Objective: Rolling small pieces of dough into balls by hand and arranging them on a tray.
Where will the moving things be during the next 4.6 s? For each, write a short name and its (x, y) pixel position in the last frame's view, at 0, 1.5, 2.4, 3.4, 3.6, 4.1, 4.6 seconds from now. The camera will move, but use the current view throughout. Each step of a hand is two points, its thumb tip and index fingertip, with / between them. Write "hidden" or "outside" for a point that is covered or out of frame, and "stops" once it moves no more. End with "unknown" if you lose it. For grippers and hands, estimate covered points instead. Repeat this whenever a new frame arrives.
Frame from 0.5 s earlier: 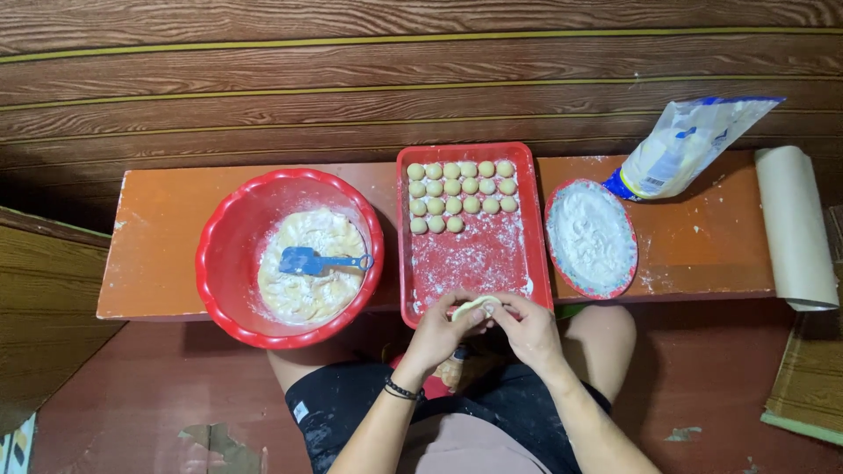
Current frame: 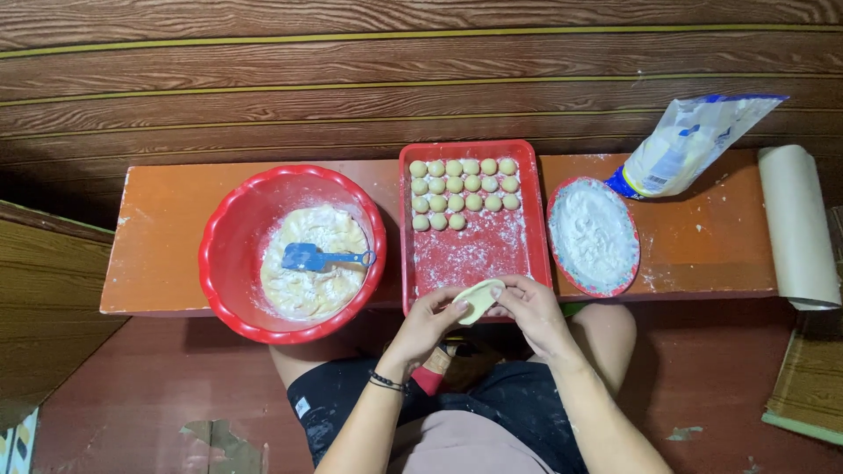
flattened piece of dough: (477, 300) (425, 273) (468, 265) (507, 260) (489, 241) (498, 286) (477, 273)
left hand: (466, 304)/(469, 292) (405, 293)/(405, 269) (407, 295)/(412, 275) stops
right hand: (495, 288)/(490, 280) (431, 281)/(423, 252) (467, 264)/(465, 252) (509, 279)/(509, 270) (495, 274)/(487, 247) (503, 300)/(507, 305) (487, 275)/(482, 251)

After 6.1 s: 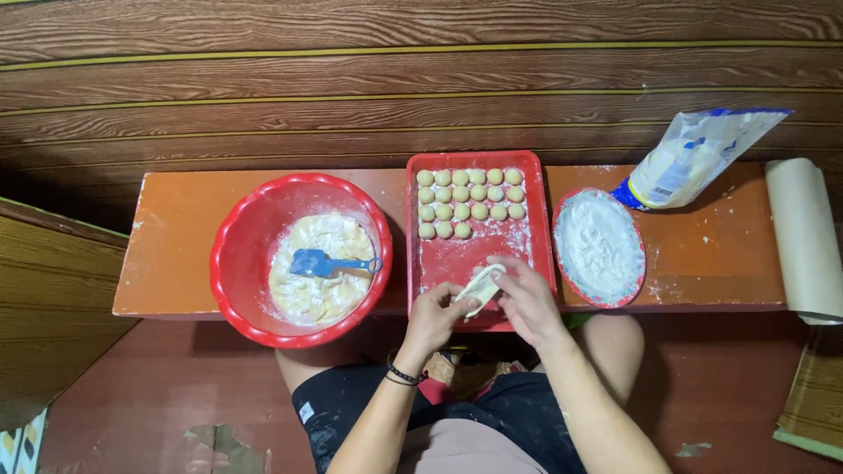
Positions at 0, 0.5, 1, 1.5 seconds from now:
right hand: (492, 272)/(491, 256) (477, 278)/(472, 274) (474, 279)/(474, 278) (466, 279)/(469, 289)

